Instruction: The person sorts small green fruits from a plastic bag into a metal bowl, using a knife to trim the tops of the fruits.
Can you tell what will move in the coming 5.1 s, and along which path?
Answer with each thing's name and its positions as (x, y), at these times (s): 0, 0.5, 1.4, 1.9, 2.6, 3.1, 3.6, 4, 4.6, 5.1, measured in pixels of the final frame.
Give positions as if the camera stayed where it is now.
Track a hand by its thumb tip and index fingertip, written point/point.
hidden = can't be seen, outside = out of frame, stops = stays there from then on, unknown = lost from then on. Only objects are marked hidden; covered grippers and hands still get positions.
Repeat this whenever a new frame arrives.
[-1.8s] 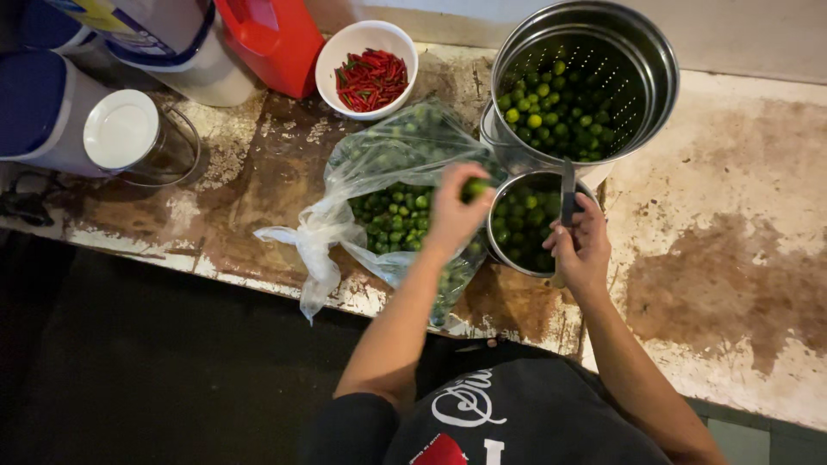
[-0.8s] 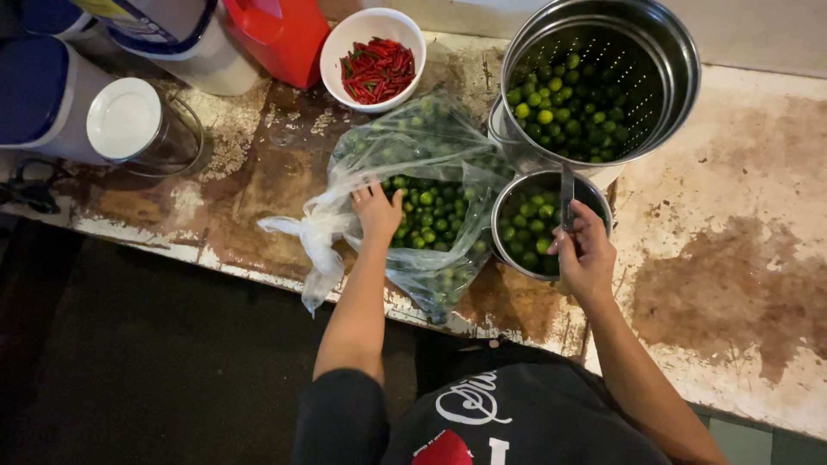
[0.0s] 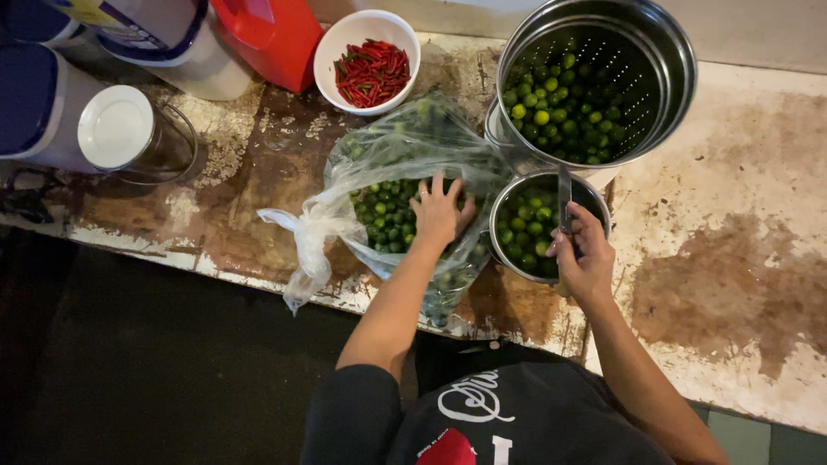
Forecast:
small knife: (565, 222) (565, 224) (568, 228) (584, 220) (571, 243) (562, 238) (553, 234) (557, 232) (565, 223) (566, 223)
handful of green fruits: hidden (429, 204) (411, 192) (533, 220) hidden hidden hidden hidden hidden hidden
handful of green fruits: hidden hidden hidden hidden hidden hidden hidden (397, 212) (397, 191) (524, 218)
left hand: (469, 206)/(459, 185) (442, 214)/(454, 191) (433, 192)/(426, 181) (555, 238)/(561, 212) (431, 192)/(429, 181) (417, 215)/(399, 189) (436, 219)/(411, 196) (426, 218)/(406, 192) (412, 190)/(408, 186) (546, 217)/(541, 198)
right hand: (561, 238)/(573, 207) (561, 239)/(571, 209) (565, 240)/(577, 208) (575, 235)/(601, 205) (574, 254)/(575, 223) (551, 244)/(545, 212) (540, 244)/(538, 209) (551, 243)/(556, 204) (558, 235)/(571, 201) (562, 235)/(589, 198)

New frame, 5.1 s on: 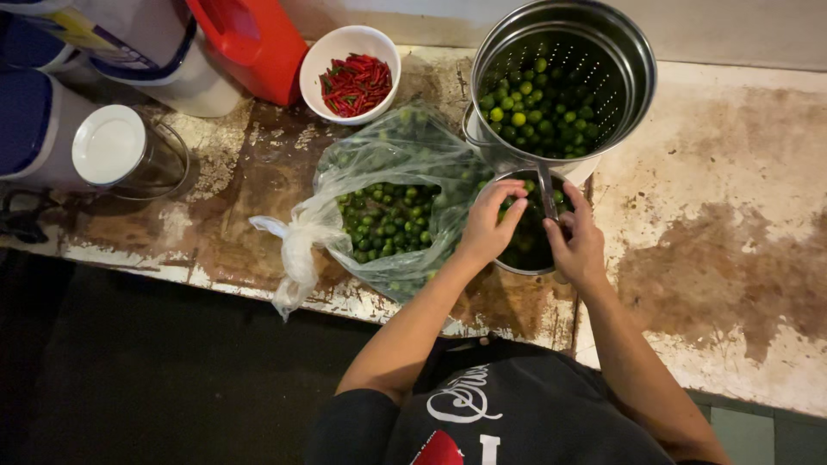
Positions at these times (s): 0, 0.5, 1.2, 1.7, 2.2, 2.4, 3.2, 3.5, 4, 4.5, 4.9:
small knife: (550, 211) (553, 208) (548, 209) (548, 212) (552, 214) (552, 213) (577, 210) (577, 214) (557, 215) (540, 219) (540, 218)
handful of green fruits: hidden hidden hidden (399, 193) (388, 193) (409, 178) hidden hidden hidden hidden hidden
handful of green fruits: hidden hidden hidden hidden hidden hidden hidden hidden hidden (415, 200) (391, 189)
left hand: (529, 205)/(524, 187) (523, 218)/(522, 190) (436, 176)/(400, 145) (422, 198)/(413, 177) (398, 185)/(384, 174) (428, 173)/(415, 161) (567, 225)/(545, 178) (551, 249)/(539, 186) (437, 191)/(433, 182) (436, 208)/(428, 190) (405, 175)/(399, 176)
right hand: (547, 222)/(570, 185) (549, 218)/(573, 182) (542, 221)/(559, 188) (543, 222)/(558, 190) (547, 222)/(562, 191) (547, 222)/(564, 191) (573, 224)/(590, 189) (574, 227)/(586, 196) (554, 229)/(566, 198) (537, 233)/(544, 203) (538, 231)/(543, 197)

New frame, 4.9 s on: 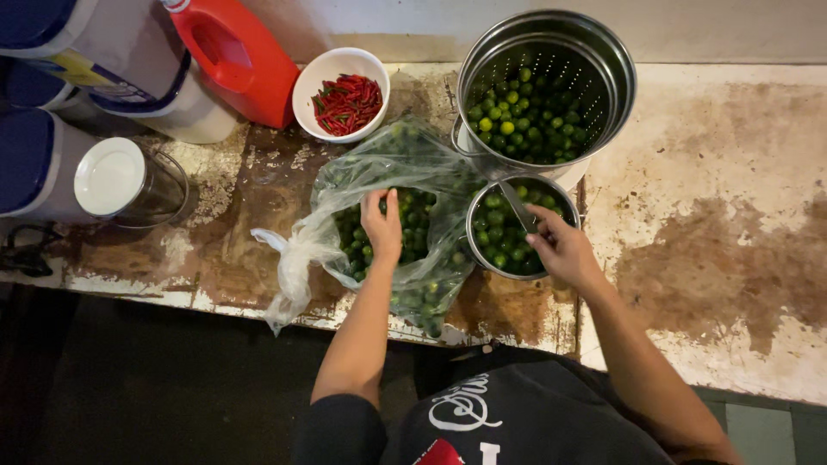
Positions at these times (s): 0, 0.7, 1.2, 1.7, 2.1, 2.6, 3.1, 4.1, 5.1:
small knife: (530, 226) (530, 205) (542, 200) (526, 216) (516, 209) (514, 212) (560, 207) (550, 204) (522, 206)
handful of green fruits: (385, 207) (507, 219) hidden hidden hidden hidden hidden hidden hidden
left hand: (398, 193)/(392, 195) (514, 221)/(517, 206) (526, 234)/(524, 203) (497, 224)/(498, 189) (503, 235)/(499, 205) (494, 226)/(497, 207) (539, 226)/(542, 199) (523, 211)/(524, 190) (515, 207)/(515, 196)
right hand: (529, 239)/(530, 205) (528, 218)/(529, 190) (535, 214)/(542, 192) (528, 224)/(530, 199) (515, 235)/(525, 192) (524, 229)/(519, 194) (555, 225)/(557, 194) (546, 220)/(547, 207) (529, 218)/(529, 190)

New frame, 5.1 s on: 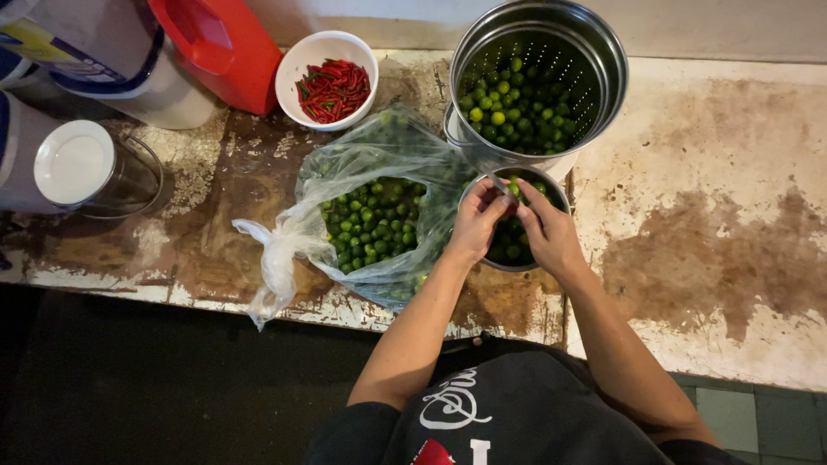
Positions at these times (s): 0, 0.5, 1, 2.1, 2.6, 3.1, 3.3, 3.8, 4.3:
small knife: (514, 196) (514, 196) (534, 190) (529, 190) (532, 186) (513, 205) (513, 203) (517, 204) (521, 196)
small green fruit: hidden hidden hidden (490, 199) (514, 191) (516, 196) stops
left hand: (506, 197)/(506, 185) (503, 197)/(505, 191) (502, 198)/(505, 184) (498, 222)/(504, 201) (515, 201)/(506, 179) (511, 208)/(514, 185) (510, 208)/(509, 190) (501, 198)/(503, 195) (512, 204)/(511, 196)
right hand: (522, 209)/(522, 180) (525, 209)/(521, 184) (535, 195)/(537, 178) (526, 213)/(532, 185) (531, 216)/(540, 177) (520, 220)/(528, 182) (521, 220)/(526, 185) (520, 220)/(521, 186) (526, 209)/(523, 192)

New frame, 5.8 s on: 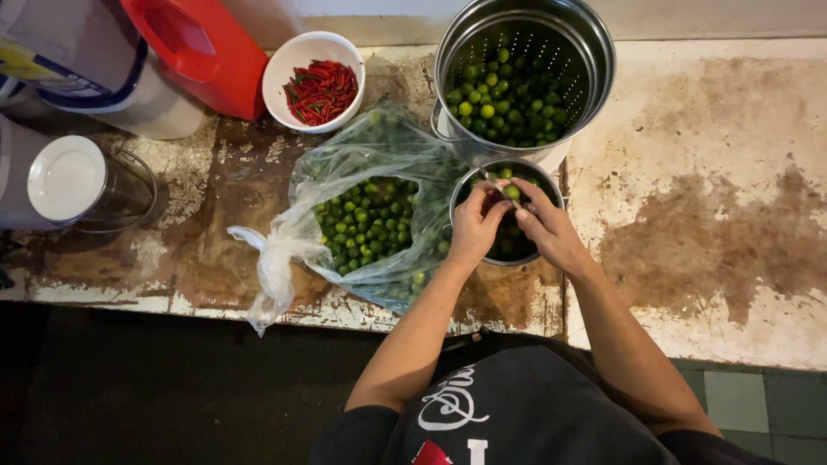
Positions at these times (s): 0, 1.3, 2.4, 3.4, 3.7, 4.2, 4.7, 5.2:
small knife: (509, 198) (514, 191) (519, 193) (513, 200) (516, 198) (551, 125) (526, 196) (523, 208)
small green fruit: hidden hidden (508, 194) (512, 196) (513, 200) (530, 101) hidden hidden
left hand: (506, 202)/(505, 183) (508, 202)/(504, 189) (508, 208)/(502, 184) (507, 204)/(500, 197) (512, 208)/(507, 197) (516, 217)/(535, 191) (507, 204)/(508, 184) (506, 205)/(510, 187)
right hand: (518, 214)/(516, 180) (520, 202)/(519, 183) (532, 210)/(524, 187) (523, 215)/(517, 188) (524, 211)/(518, 193) (553, 147)/(556, 121) (532, 209)/(522, 187) (528, 221)/(523, 192)

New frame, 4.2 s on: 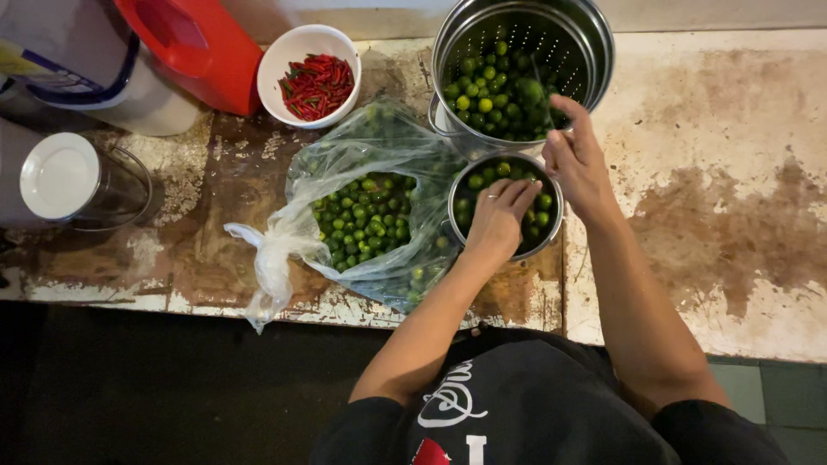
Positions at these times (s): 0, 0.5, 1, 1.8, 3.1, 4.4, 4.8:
small knife: (550, 116) (524, 189) (522, 201) (509, 195) (541, 150) (525, 187) (524, 182)
left hand: (515, 210)/(534, 184) (505, 197)/(507, 177) (505, 198)/(508, 180) (508, 203)/(506, 189) (519, 196)/(516, 179) (515, 190)/(514, 179) (520, 195)/(518, 182)
right hand: (553, 139)/(556, 112) (530, 202)/(521, 180) (526, 214)/(521, 185) (521, 215)/(519, 183) (546, 173)/(547, 142) (532, 204)/(530, 174) (533, 200)/(528, 187)

